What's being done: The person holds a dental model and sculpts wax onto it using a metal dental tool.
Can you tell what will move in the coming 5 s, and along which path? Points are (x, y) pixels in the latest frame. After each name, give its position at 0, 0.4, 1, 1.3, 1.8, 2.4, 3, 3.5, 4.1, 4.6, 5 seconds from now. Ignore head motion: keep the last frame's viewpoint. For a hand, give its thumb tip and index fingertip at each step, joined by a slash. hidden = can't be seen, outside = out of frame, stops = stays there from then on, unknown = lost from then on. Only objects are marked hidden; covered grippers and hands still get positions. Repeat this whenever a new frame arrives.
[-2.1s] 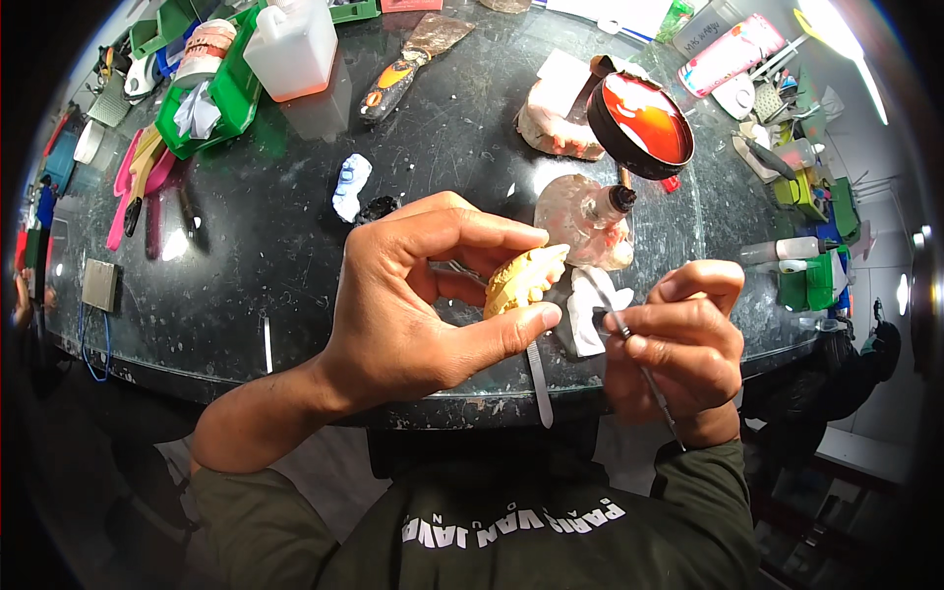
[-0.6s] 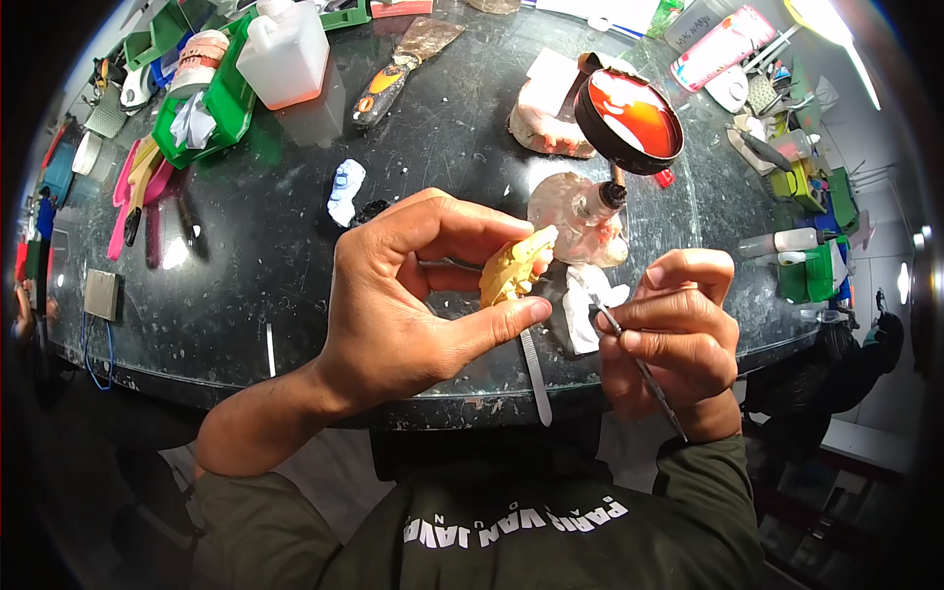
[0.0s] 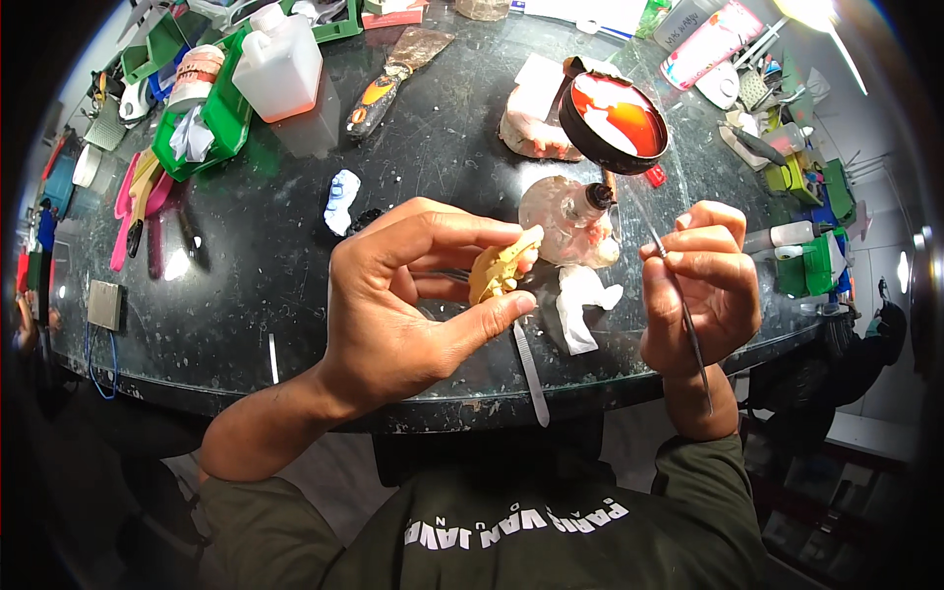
yellow dental model: (503, 267) (496, 265) (497, 272) (498, 272) (499, 273) (496, 267) (526, 259) (521, 261) (516, 248) (515, 257) (509, 262)
metal wax sculpting tool: (679, 291) (645, 352) (612, 350) (609, 350) (608, 348) (667, 331) (719, 196) (745, 185) (737, 211) (750, 219) (696, 278)
left hand: (518, 302)/(517, 225) (512, 300)/(502, 229) (512, 307)/(500, 231) (515, 310)/(504, 229) (514, 311)/(504, 232) (513, 301)/(506, 225) (521, 271)/(528, 219) (518, 280)/(524, 225) (510, 277)/(515, 215) (516, 293)/(514, 222) (518, 302)/(511, 225)
right hand: (647, 252)/(676, 255) (605, 305)/(630, 310) (587, 320)/(612, 326) (578, 318)/(601, 324) (578, 317)/(598, 322) (631, 280)/(662, 282) (700, 192)/(712, 175) (714, 161)/(718, 153) (725, 188)/(719, 184) (744, 197)/(739, 192) (656, 259)/(671, 249)

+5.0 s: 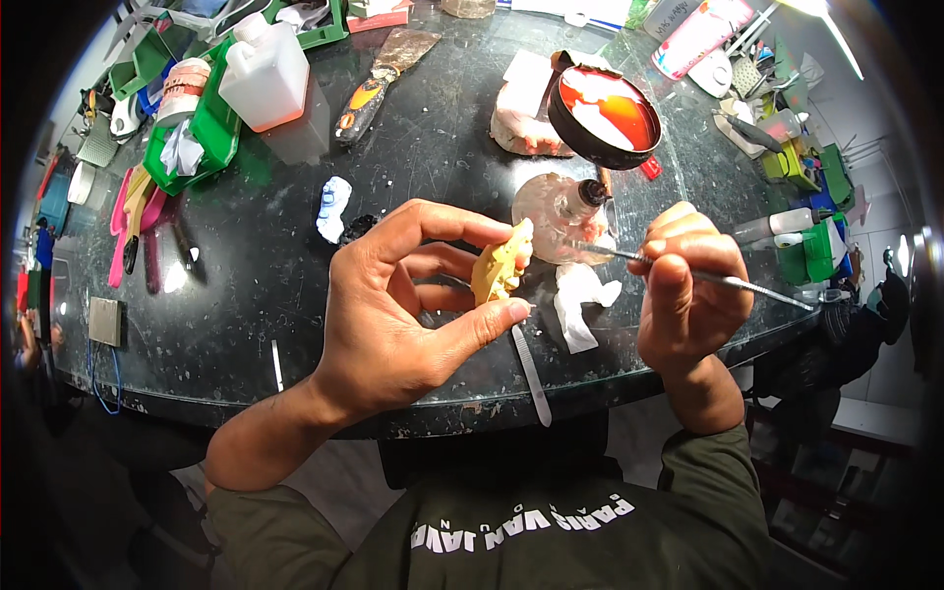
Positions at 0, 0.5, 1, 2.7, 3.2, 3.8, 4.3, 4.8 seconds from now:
metal wax sculpting tool: (695, 274) (665, 298) stops
right hand: (652, 256)/(668, 245) (609, 306)/(635, 271) (604, 311)/(632, 272) stops

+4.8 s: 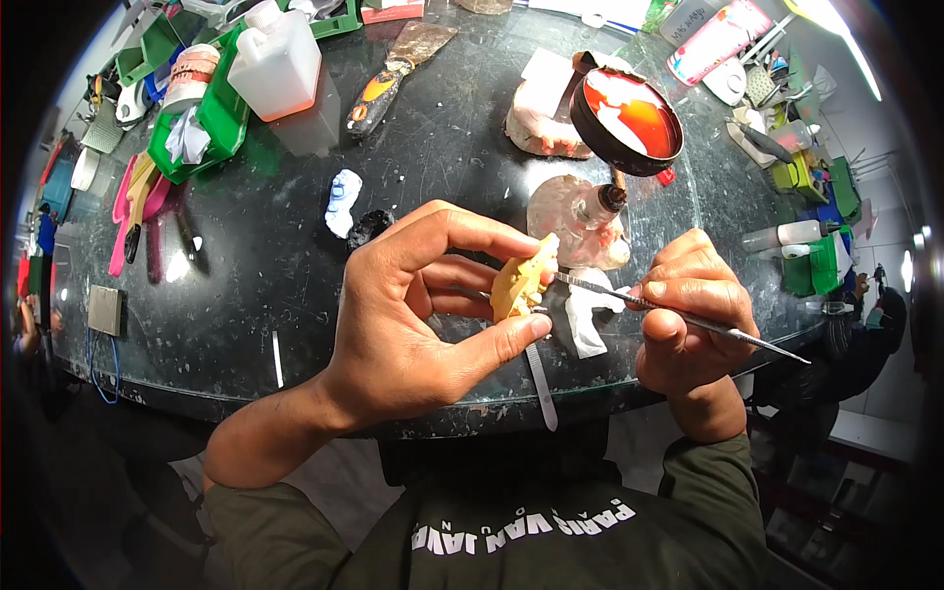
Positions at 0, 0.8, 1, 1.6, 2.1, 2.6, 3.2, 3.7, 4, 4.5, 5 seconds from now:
metal wax sculpting tool: (684, 314) (685, 314) (685, 312) (688, 315) (687, 316) (689, 316) (690, 315) (689, 314) (692, 315) (764, 255) (757, 204)
right hand: (624, 324)/(656, 285) (628, 321)/(661, 282) (631, 321)/(663, 282) (627, 327)/(659, 283) (628, 328)/(661, 282) (628, 328)/(664, 282) (631, 328)/(666, 283) (633, 331)/(667, 283) (639, 331)/(672, 281) (752, 236)/(752, 217) (724, 179)/(732, 168)

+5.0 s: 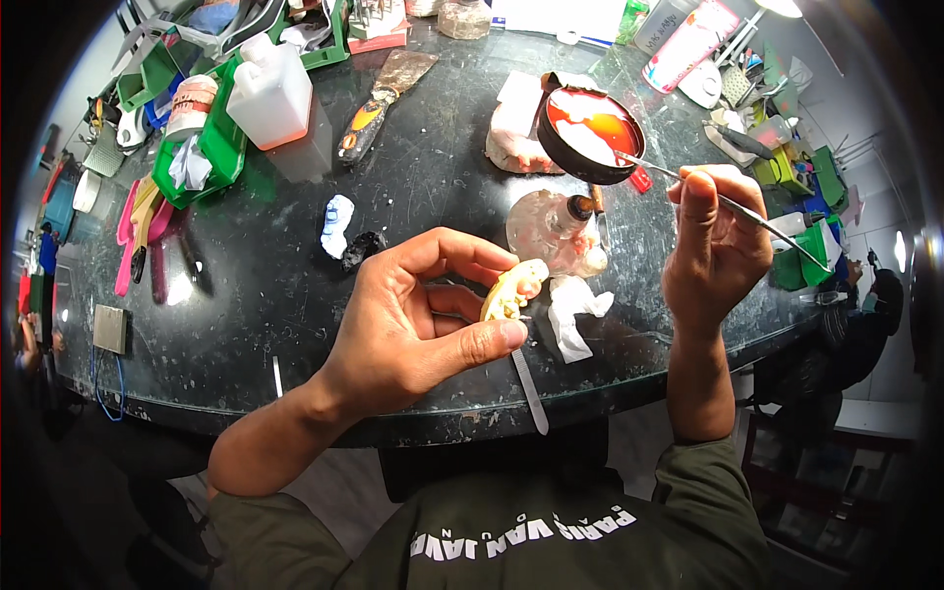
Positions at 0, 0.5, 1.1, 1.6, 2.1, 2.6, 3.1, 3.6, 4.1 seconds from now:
yellow dental model: (513, 291) (521, 288) (513, 286) (512, 288) (511, 288) (511, 288) (498, 279) stops
metal wax sculpting tool: (723, 199) (690, 293) (633, 325) (629, 328) (628, 327) (632, 326) (736, 199) (747, 213) (632, 314)
left hand: (513, 327)/(509, 260) (505, 302)/(522, 253) (513, 311)/(521, 254) (511, 319)/(514, 252) (511, 321)/(516, 251) (513, 324)/(516, 253) (517, 323)/(509, 237) stops
right hand: (688, 179)/(696, 168) (664, 299)/(670, 262) (606, 314)/(613, 300) (601, 317)/(605, 307) (603, 315)/(604, 307) (608, 308)/(609, 303) (689, 179)/(700, 163) (727, 187)/(725, 182) (601, 316)/(630, 290)

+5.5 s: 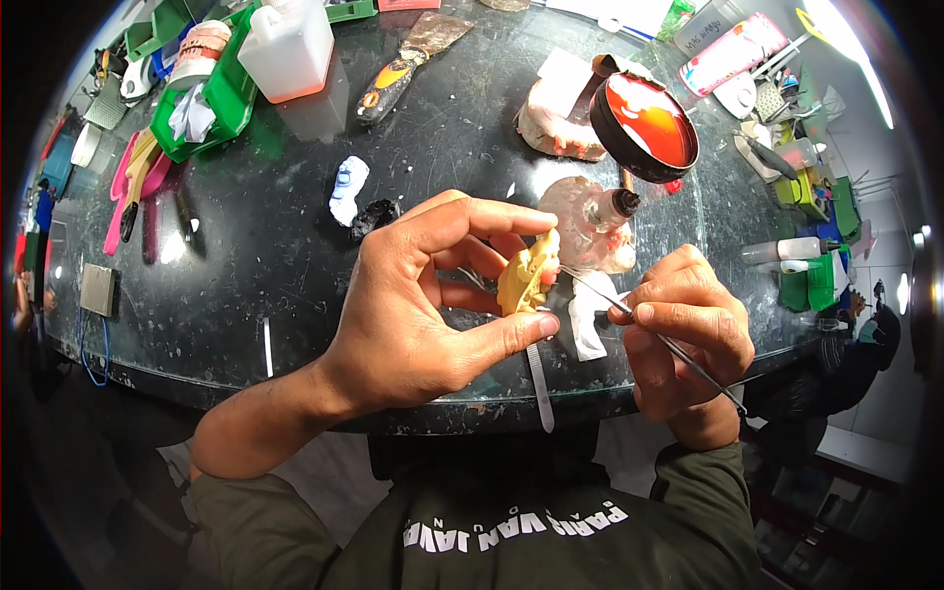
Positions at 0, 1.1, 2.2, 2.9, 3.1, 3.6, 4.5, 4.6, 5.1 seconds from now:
yellow dental model: (528, 274) (526, 277) (527, 276) (515, 267) (512, 263) (522, 258) (514, 276) stops
metal wax sculpting tool: (655, 332) (657, 337) (655, 337) (700, 292) (725, 234) (761, 269) (652, 323) (642, 327) (641, 333)
left hand: (546, 325)/(548, 220) (545, 326)/(549, 224) (545, 327)/(549, 224) (532, 312)/(539, 220) (521, 296)/(531, 213) (521, 290)/(537, 222) (532, 317)/(511, 245) (532, 319)/(513, 244) (530, 316)/(517, 241)
right hand: (622, 316)/(639, 305) (626, 319)/(639, 311) (623, 316)/(636, 310) (661, 278)/(694, 275) (702, 214)/(725, 200) (747, 238)/(754, 230) (629, 313)/(646, 302) (625, 322)/(638, 312) (626, 326)/(632, 315)

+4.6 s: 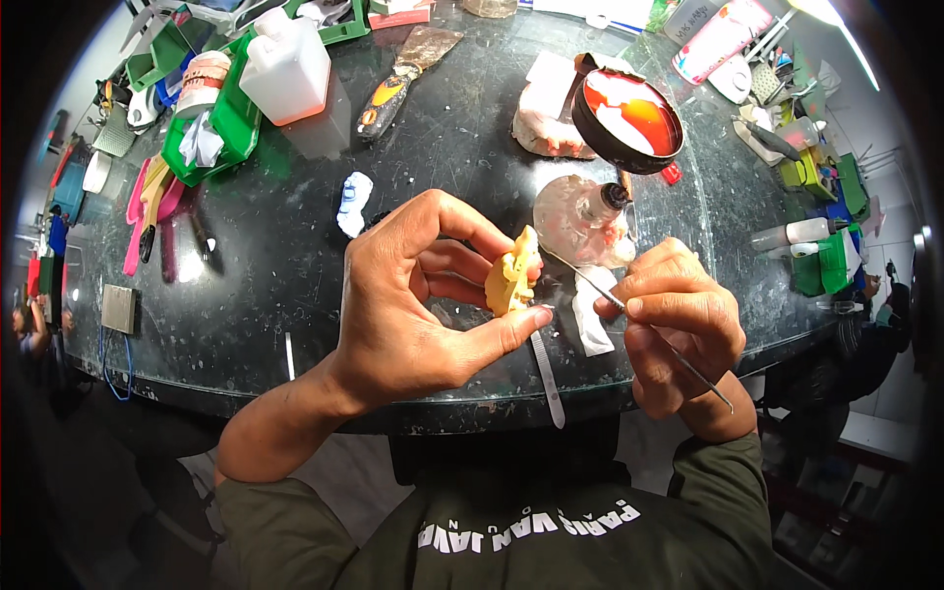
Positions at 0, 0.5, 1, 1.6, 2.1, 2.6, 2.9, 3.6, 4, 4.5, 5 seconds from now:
metal wax sculpting tool: (639, 317) (639, 324) (639, 326) (644, 330) (647, 328) (647, 323) (647, 324) (716, 275) (739, 254) (666, 348) (646, 340)
right hand: (623, 313)/(632, 302) (626, 318)/(625, 305) (627, 320)/(626, 308) (631, 317)/(632, 310) (636, 317)/(635, 307) (639, 312)/(636, 302) (636, 311)/(636, 304) (698, 261)/(708, 244) (724, 237)/(740, 215) (644, 314)/(648, 317) (633, 320)/(628, 326)

